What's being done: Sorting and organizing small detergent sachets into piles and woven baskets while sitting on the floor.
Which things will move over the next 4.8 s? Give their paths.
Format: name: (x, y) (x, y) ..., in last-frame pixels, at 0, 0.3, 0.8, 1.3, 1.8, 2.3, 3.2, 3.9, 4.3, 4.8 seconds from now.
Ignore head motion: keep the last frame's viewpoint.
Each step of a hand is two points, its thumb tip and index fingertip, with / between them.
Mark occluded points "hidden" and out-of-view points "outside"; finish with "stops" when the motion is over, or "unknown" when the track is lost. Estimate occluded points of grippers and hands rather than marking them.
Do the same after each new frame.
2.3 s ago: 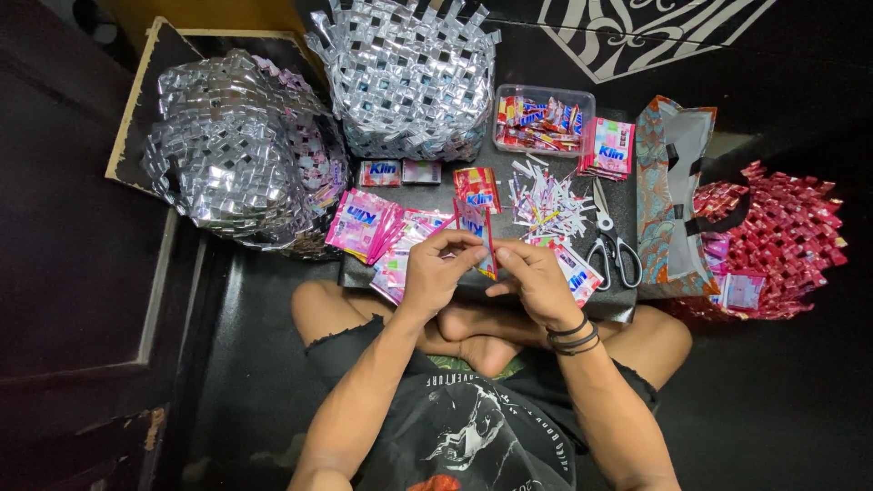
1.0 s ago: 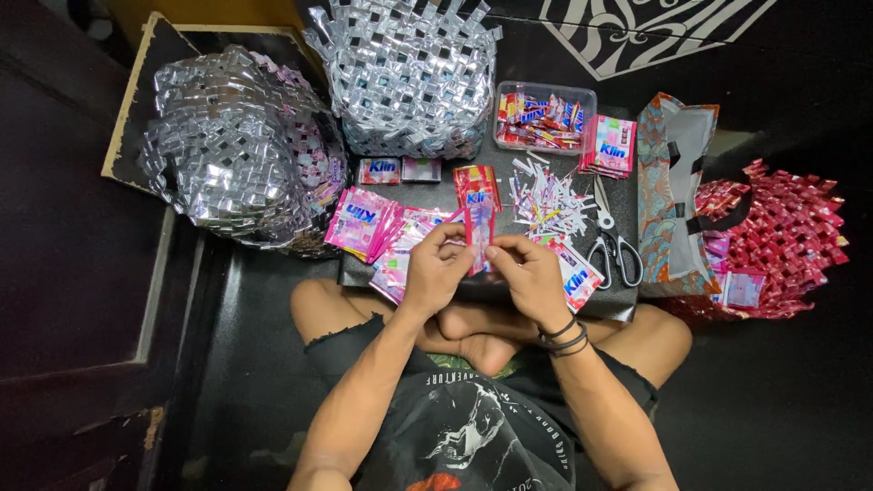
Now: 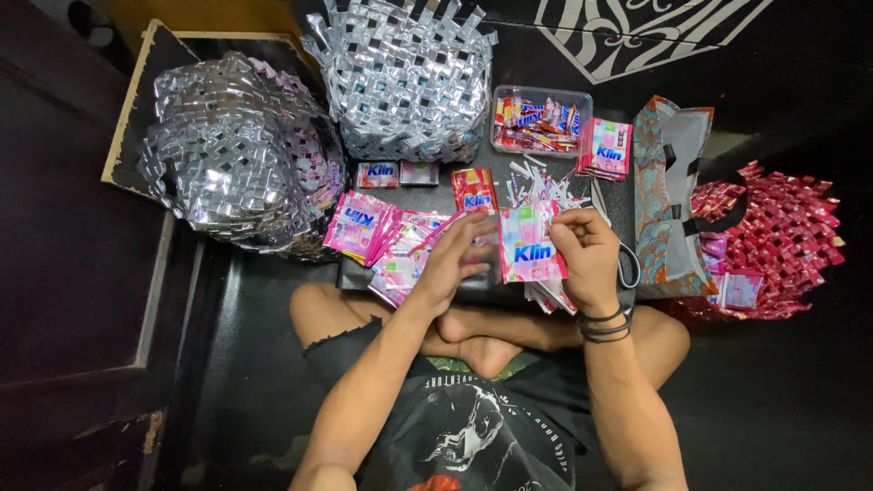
pink Klin sachet with red edges: (531, 244) (529, 238) (535, 238) (540, 239) (644, 155) (608, 141) (616, 142) hidden hidden hidden
pink Klin sachet with red edges and barcode: (474, 227) (476, 230) (479, 235) (483, 238) (438, 222) (437, 232) (503, 219) (607, 144) stops
left hand: (469, 223)/(483, 213) (468, 220)/(481, 218) (462, 218)/(463, 244) (464, 225)/(466, 247) (422, 219)/(430, 236) (422, 229)/(426, 248) (487, 216)/(489, 232) (421, 242)/(420, 232) (461, 256)/(442, 227) (456, 233)/(453, 232)
right hand: (555, 225)/(557, 214) (558, 226)/(562, 214) (565, 217)/(560, 218) (567, 214)/(567, 216) (675, 154)/(678, 148) (634, 128)/(634, 128) (532, 228)/(527, 218) (641, 144)/(634, 151) (628, 151)/(641, 150) (544, 203)/(544, 183)

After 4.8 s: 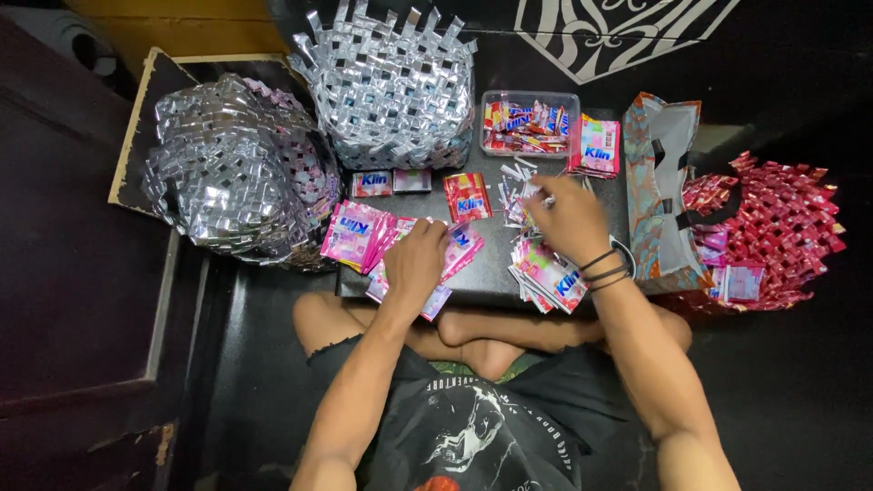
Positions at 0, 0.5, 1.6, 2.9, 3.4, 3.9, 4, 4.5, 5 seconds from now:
magenta Klin sachet: (458, 245) (454, 220) (443, 225) (443, 225) (350, 225) (353, 232) stops
left hand: (447, 237)/(444, 236) (432, 222)/(430, 218) (420, 224)/(418, 219) (416, 232)/(427, 228) (328, 231)/(332, 227) (334, 233)/(331, 228) (333, 233)/(327, 226) (413, 239)/(403, 224) (442, 240)/(431, 217)
right hand: (531, 204)/(531, 185) (466, 243)/(466, 220) (477, 219)/(469, 221) (471, 216)/(473, 219) (456, 225)/(463, 222) (445, 259)/(468, 226) (445, 259)/(467, 228) (460, 249)/(468, 227) (468, 238)/(473, 233)

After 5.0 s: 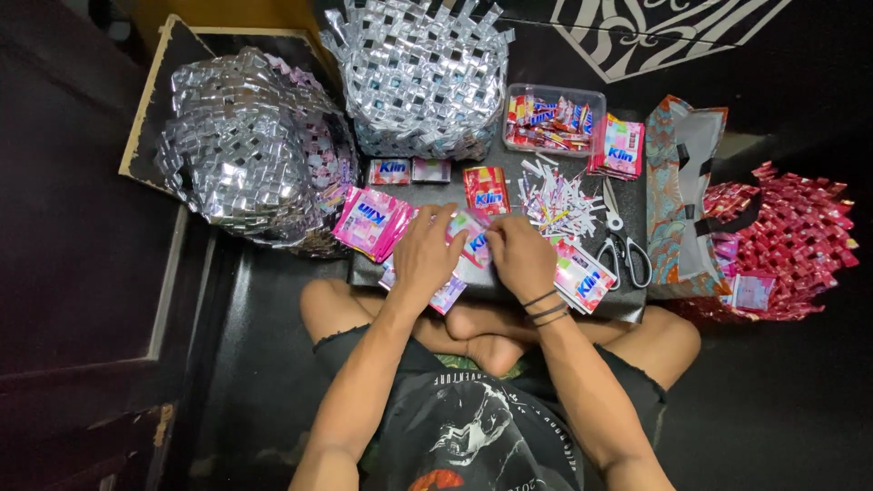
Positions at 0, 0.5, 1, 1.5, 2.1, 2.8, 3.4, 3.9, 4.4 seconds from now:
pink Klin sachet with red edges: (472, 239) (496, 225) (489, 232) (489, 240) (498, 224) (502, 239) stops
left hand: (464, 233)/(454, 210) (472, 224)/(476, 220) (479, 229)/(484, 228) (480, 232)/(482, 231) (453, 227)/(448, 226) (480, 230)/(484, 224) (471, 228)/(469, 229) (477, 235)/(483, 228) (471, 241)/(496, 230)
right hand: (490, 233)/(494, 229) (516, 230)/(520, 213) (502, 232)/(512, 199) (497, 238)/(503, 207) (522, 221)/(527, 217) (525, 226)/(527, 223) (520, 226)/(525, 215) (521, 227)/(530, 207) (513, 234)/(525, 196)

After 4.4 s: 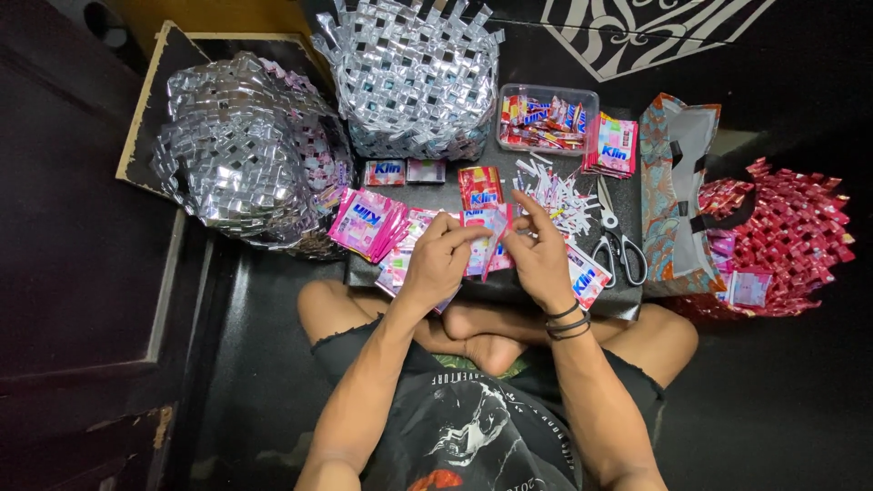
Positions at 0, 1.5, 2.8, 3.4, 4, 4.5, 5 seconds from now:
pink Klin sachet with red edges: (495, 240) (545, 210) (635, 165) (614, 143) (622, 141) stops
pink Klin sachet with red edges and barcode: (479, 232) (483, 241) (465, 228) (460, 235) (491, 218) (506, 216) (525, 217)
left hand: (464, 240)/(489, 229) (477, 227)/(462, 202) (458, 231)/(453, 202) (452, 235)/(430, 200) (477, 225)/(482, 223) (472, 213)/(478, 202) (505, 216)/(486, 177)
right hand: (506, 233)/(518, 194) (543, 226)/(546, 220) (656, 153)/(662, 148) (635, 124)/(635, 113) (617, 113)/(623, 103) (531, 214)/(525, 183) (554, 220)/(548, 210)

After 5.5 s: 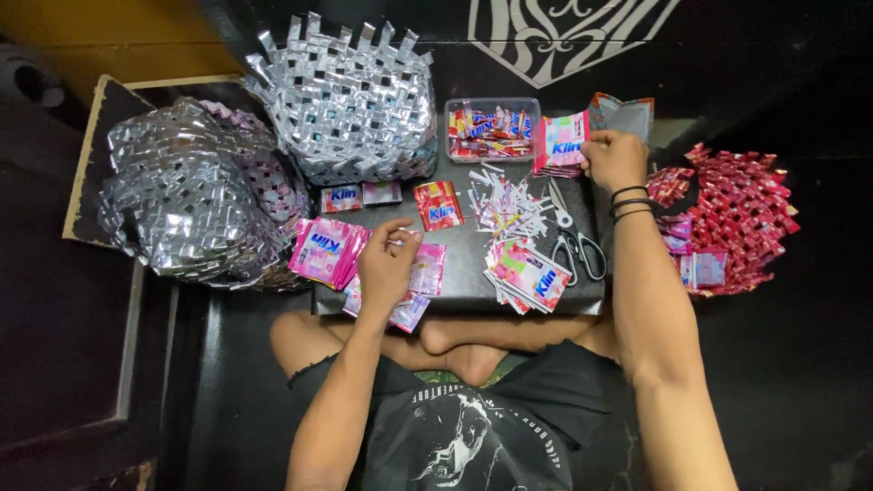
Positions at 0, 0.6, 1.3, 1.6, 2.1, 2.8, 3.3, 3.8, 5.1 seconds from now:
magenta Klin sachet: (426, 269) (426, 269) (441, 244) (422, 218) (341, 239) (317, 235) (319, 251) stops
left hand: (418, 238)/(410, 224) (416, 266)/(403, 244) (431, 247)/(432, 245) (429, 255)/(435, 253) (331, 254)/(317, 235) (290, 248)/(288, 251) (313, 270)/(296, 281) (327, 279)/(311, 279) (403, 278)/(399, 265)
right hand: (586, 148)/(586, 140) (569, 156)/(599, 137) (496, 202)/(495, 198) (448, 225)/(452, 193) (346, 216)/(337, 188) (336, 228)/(335, 221) (328, 234)/(342, 220) (390, 290)/(395, 264) (547, 272)/(555, 265)

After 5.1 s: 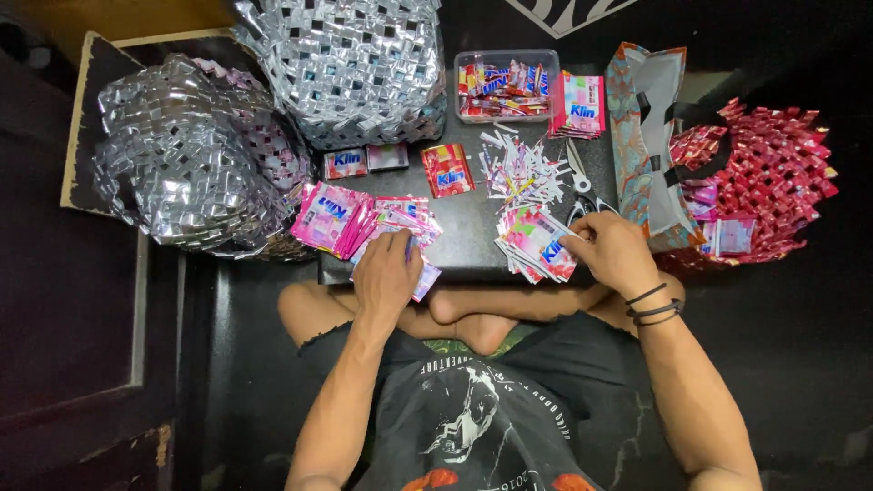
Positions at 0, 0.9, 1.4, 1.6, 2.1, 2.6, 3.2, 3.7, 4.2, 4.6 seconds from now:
pink Klin sachet with white edges: (544, 244) (486, 230) (546, 234) (549, 242) (546, 244) (542, 245) (542, 245) hidden hidden hidden
pink Klin sachet with red edges: (390, 249) (390, 249) (390, 249) (390, 249) (390, 249) (389, 245) (398, 230) (462, 227) (466, 300) (466, 292)
left hand: (413, 248)/(409, 235) (459, 227)/(448, 205) (486, 264)/(480, 236) (417, 249)/(420, 233) (415, 273)/(394, 239) (400, 264)/(401, 259) (413, 271)/(407, 262) (432, 230)/(429, 213) (489, 286)/(475, 262) (474, 316)/(476, 309)
right hand: (564, 242)/(573, 234) (507, 253)/(507, 229) (567, 214)/(563, 205) (558, 222)/(557, 216) (502, 222)/(503, 206) (433, 244)/(435, 229) (429, 237)/(421, 217) (467, 206)/(468, 161) (493, 193)/(493, 177) (497, 199)/(496, 184)

